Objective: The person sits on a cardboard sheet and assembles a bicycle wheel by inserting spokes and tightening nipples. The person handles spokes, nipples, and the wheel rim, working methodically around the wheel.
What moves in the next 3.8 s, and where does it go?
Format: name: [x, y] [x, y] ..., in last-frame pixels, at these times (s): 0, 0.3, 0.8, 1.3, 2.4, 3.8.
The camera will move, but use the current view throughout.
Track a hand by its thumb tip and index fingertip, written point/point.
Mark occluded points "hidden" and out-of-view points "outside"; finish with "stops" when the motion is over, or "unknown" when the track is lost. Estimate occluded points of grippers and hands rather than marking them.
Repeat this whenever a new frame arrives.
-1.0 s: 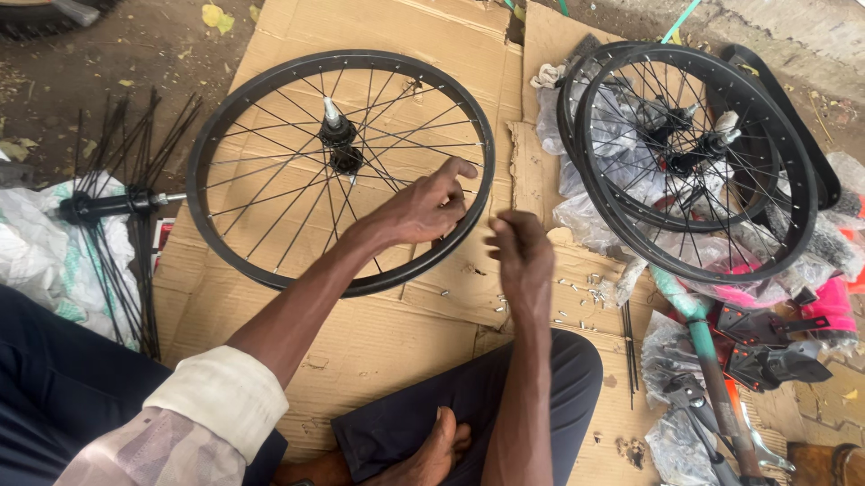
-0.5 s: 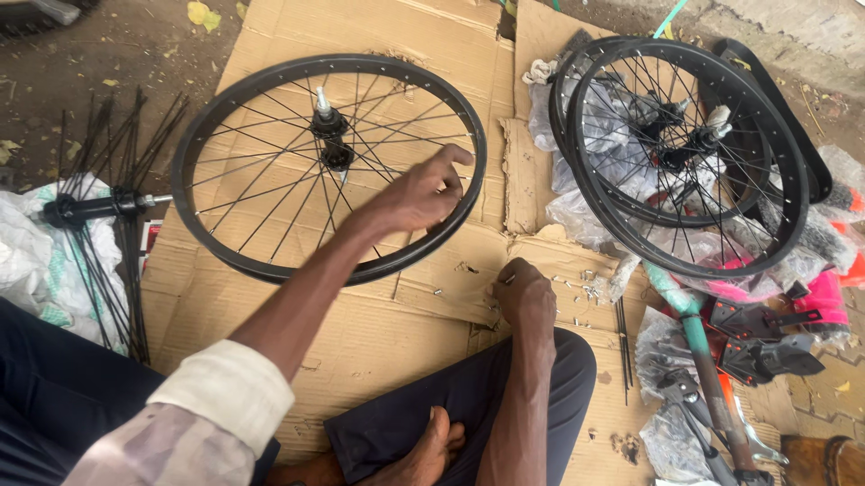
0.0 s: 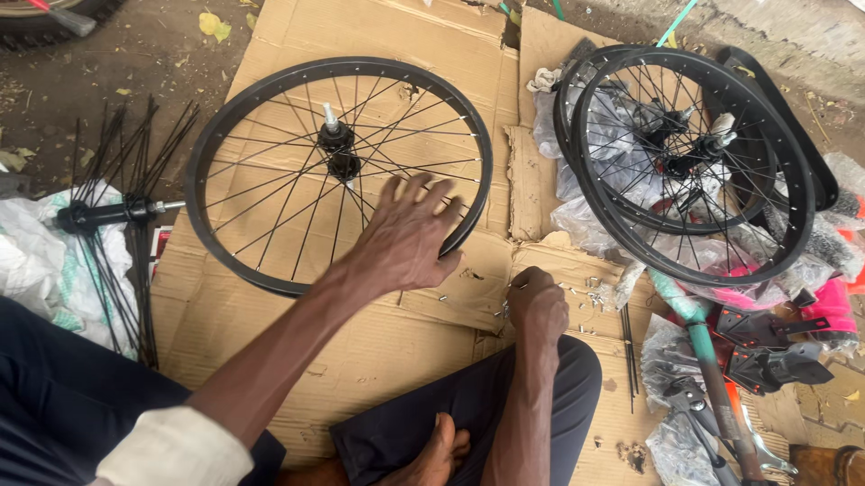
left hand: [473, 249]/[456, 195] [469, 245]/[445, 242] [458, 218]/[460, 210] [458, 218]/[458, 211] [466, 221]/[464, 202] [458, 207]/[441, 224]
right hand: [520, 287]/[515, 284] [513, 262]/[518, 253] [490, 242]/[490, 227] [474, 245]/[481, 243] [469, 234]/[477, 229] [470, 231]/[470, 226]

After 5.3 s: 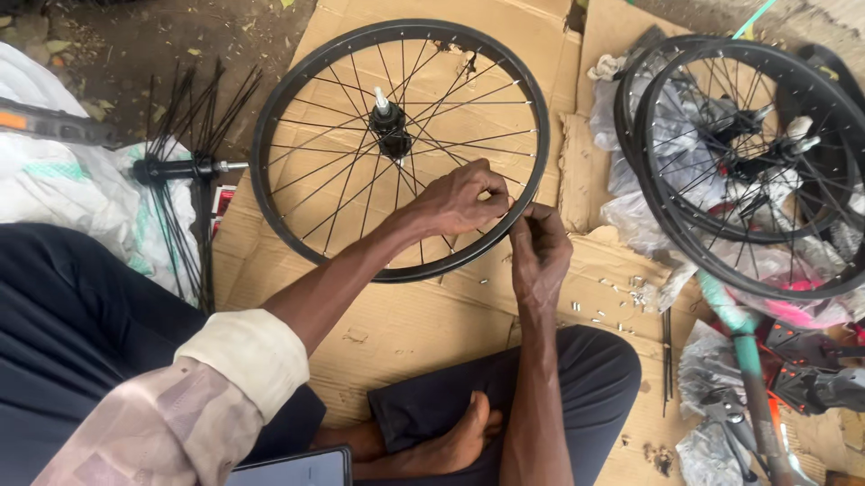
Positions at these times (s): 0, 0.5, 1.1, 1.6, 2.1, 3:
black spoked bicycle wheel: [400, 151] [402, 149] [406, 148] [398, 151] outside [445, 122]
left hand: [504, 206]/[495, 206] [508, 207]/[503, 205] [506, 207]/[503, 206] [545, 220]/[510, 200] outside [335, 109]/[322, 100]
right hand: [515, 217]/[515, 214] [518, 212]/[520, 210] [520, 213]/[520, 212] [542, 218]/[555, 196] [610, 181]/[627, 171] [549, 184]/[560, 174]

